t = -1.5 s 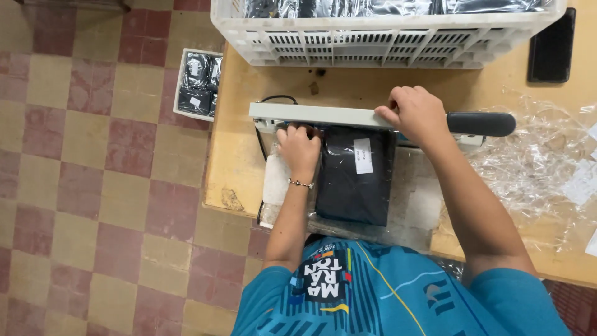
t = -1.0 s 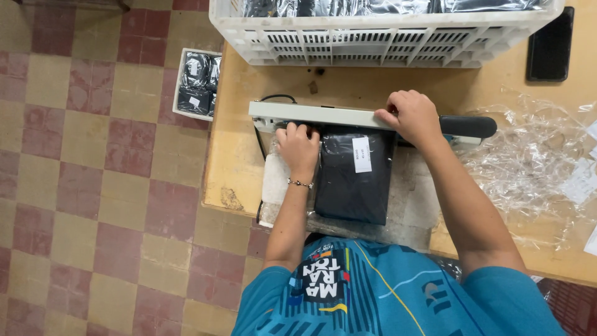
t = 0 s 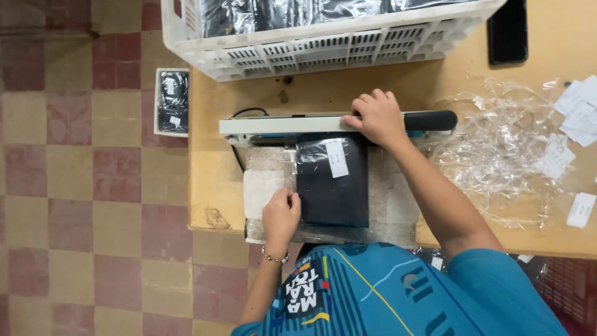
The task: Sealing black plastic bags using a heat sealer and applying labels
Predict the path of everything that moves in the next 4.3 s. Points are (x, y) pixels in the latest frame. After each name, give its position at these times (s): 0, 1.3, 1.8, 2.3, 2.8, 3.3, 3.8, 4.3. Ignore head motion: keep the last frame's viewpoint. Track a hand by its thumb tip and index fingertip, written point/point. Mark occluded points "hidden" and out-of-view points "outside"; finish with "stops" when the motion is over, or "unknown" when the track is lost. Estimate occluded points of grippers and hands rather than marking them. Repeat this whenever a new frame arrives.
left hand: (297, 196)/(292, 200) (292, 169)/(294, 177) (316, 167)/(308, 161) (319, 167)/(308, 158) (320, 168)/(309, 158) (320, 168)/(310, 162) (329, 168)/(317, 161) (329, 169)/(315, 163)

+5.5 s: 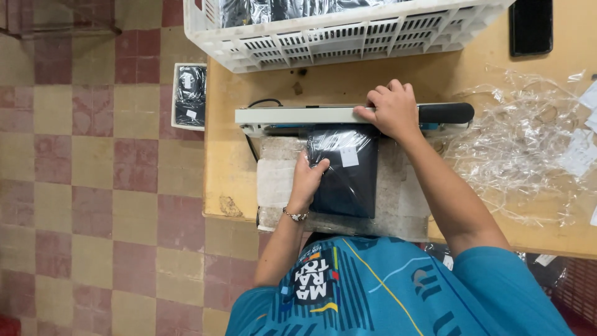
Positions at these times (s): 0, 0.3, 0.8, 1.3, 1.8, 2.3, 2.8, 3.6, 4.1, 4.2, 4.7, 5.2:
heat sealer lever with black handle: (354, 115) (355, 115) (354, 114) (353, 112) (355, 113) (375, 105) stops
black packet in clear plastic bag: (342, 173) (342, 172) (341, 172) (354, 175) (355, 176) (336, 184) (320, 199) (305, 191) (350, 181) (355, 182) (349, 193) (350, 178)
left hand: (328, 160)/(319, 149) (327, 159)/(320, 149) (326, 159)/(318, 151) (337, 168)/(326, 160) (338, 169)/(327, 162) (320, 187)/(309, 169) (304, 194)/(303, 177) (353, 199)/(339, 166) (317, 160)/(310, 161) (321, 165)/(316, 164) (344, 102)/(353, 97) (345, 115)/(361, 115)
right hand: (356, 109)/(372, 106) (355, 109)/(372, 106) (354, 109)/(372, 105) (353, 107)/(370, 103) (364, 92)/(371, 94) (379, 149)/(385, 158) (355, 166)/(357, 170) (367, 166)/(374, 170) (384, 126)/(385, 125) (379, 122)/(379, 121) (366, 144)/(366, 141) (364, 120)/(369, 124)

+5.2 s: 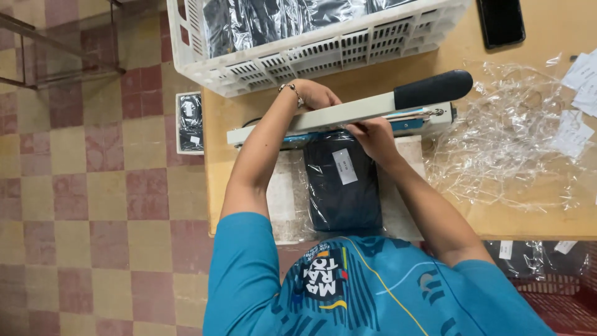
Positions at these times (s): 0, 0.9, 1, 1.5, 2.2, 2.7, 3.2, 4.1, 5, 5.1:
heat sealer lever with black handle: (352, 111) (352, 111) (352, 111) (351, 117) (341, 122) stops
left hand: (329, 124)/(345, 122) (388, 187)/(374, 152) (388, 187)/(373, 152) (383, 186)/(373, 145) (376, 185)/(370, 147) (309, 179)/(295, 175) (306, 179)/(307, 185) (329, 169)/(316, 166) stops
right hand: (348, 126)/(354, 129) (375, 124)/(383, 135) (379, 122)/(386, 133) (353, 101)/(366, 100) (345, 106)/(361, 104) (348, 105)/(363, 105) stops

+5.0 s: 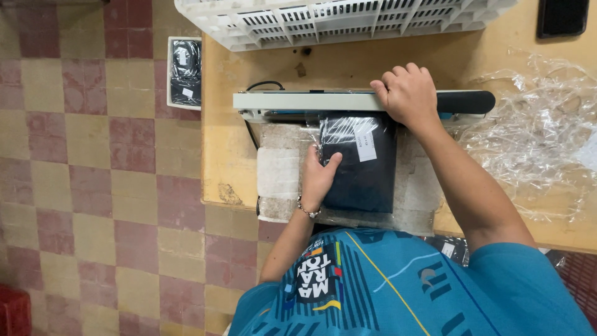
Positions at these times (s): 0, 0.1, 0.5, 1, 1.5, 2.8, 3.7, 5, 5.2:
heat sealer lever with black handle: (364, 102) (364, 101) (362, 101) (362, 100) (361, 98) (374, 88) stops
black packet in clear plastic bag: (357, 163) (358, 163) (356, 163) (367, 161) (364, 157) (379, 178) (492, 249) stops
left hand: (339, 153)/(325, 145) (339, 154)/(325, 145) (338, 152)/(326, 147) (352, 156)/(337, 146) (351, 154)/(331, 143) (398, 218)/(404, 190) (423, 221)/(431, 203) outside outside
right hand: (372, 82)/(390, 87) (373, 82)/(390, 86) (372, 83)/(389, 86) (372, 81)/(387, 85) (371, 81)/(387, 85) (422, 254)/(460, 233) (477, 280)/(489, 273) (471, 221)/(459, 210) (445, 205)/(423, 188)

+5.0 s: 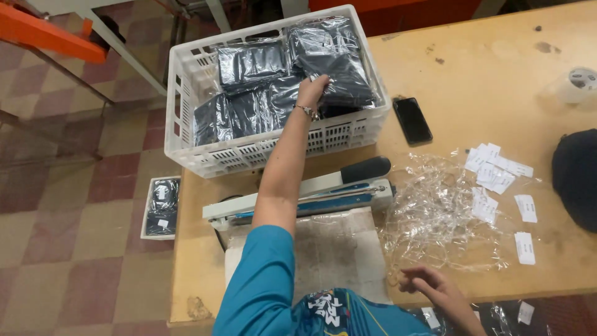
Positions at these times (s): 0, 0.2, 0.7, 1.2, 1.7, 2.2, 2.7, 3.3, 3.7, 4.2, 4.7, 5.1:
black packet in clear plastic bag: (340, 79) (312, 86) (298, 266) (273, 268) (268, 268) (271, 267) (272, 268) stops
small white paper label: (525, 248) (525, 248) (525, 248) (525, 248) (525, 248) (523, 246) (521, 247) (388, 271) (359, 285) (349, 283) (354, 280) (402, 268)
small white paper label: hidden hidden hidden hidden hidden hidden hidden (383, 264) (359, 279) (351, 277) (352, 275) (351, 267)
left hand: (327, 80)/(321, 83) (298, 94)/(292, 100) (266, 301)/(268, 280) (306, 266)/(294, 244) (319, 289)/(317, 273) (326, 279)/(325, 268) (325, 278)/(326, 272) (383, 277)/(381, 265) (355, 289)/(355, 273) (353, 296)/(349, 274) (350, 287)/(348, 276) (338, 267)/(340, 264)
right hand: (412, 280)/(402, 275) (371, 260)/(357, 253) (310, 239)/(312, 217) (330, 272)/(331, 271) (526, 250)/(541, 252) (511, 253)/(535, 254) (520, 253)/(527, 251) (387, 275)/(390, 269) (351, 288)/(355, 276) (349, 282)/(352, 271) (352, 279)/(356, 275) (402, 267)/(404, 263)

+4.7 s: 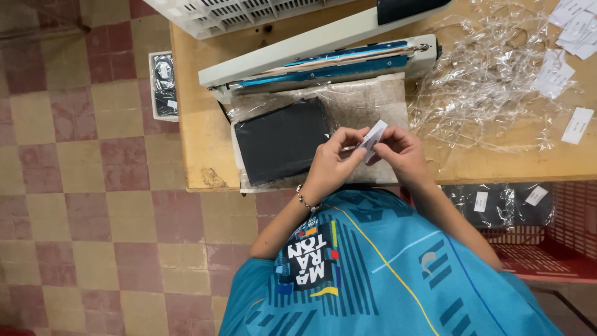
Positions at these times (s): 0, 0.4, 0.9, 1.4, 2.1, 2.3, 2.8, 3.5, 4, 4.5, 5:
small white paper label: (374, 138) (430, 133) (588, 126) outside (497, 141) (416, 146) (331, 142) (351, 135) (353, 131) (290, 138) (294, 143)
small white paper label: (370, 140) (370, 133) (387, 137) (543, 124) (558, 110) stops
left hand: (367, 150)/(366, 139) (354, 132)/(357, 130) (378, 138)/(377, 141) (529, 117)/(538, 114) (493, 130)/(488, 127) (416, 139)/(403, 138) (319, 134)/(318, 133) (334, 124)/(338, 118) (330, 122)/(332, 124) (318, 107)/(320, 99) (304, 93)/(301, 89)
right hand: (369, 145)/(374, 141) (428, 137)/(431, 132) (581, 138)/(592, 130) (585, 161)/(587, 162) (479, 144)/(489, 137) (414, 146)/(420, 146) (353, 141)/(353, 138) (372, 145)/(376, 140) (374, 136)/(377, 129) (330, 124)/(325, 126) (343, 154)/(350, 154)

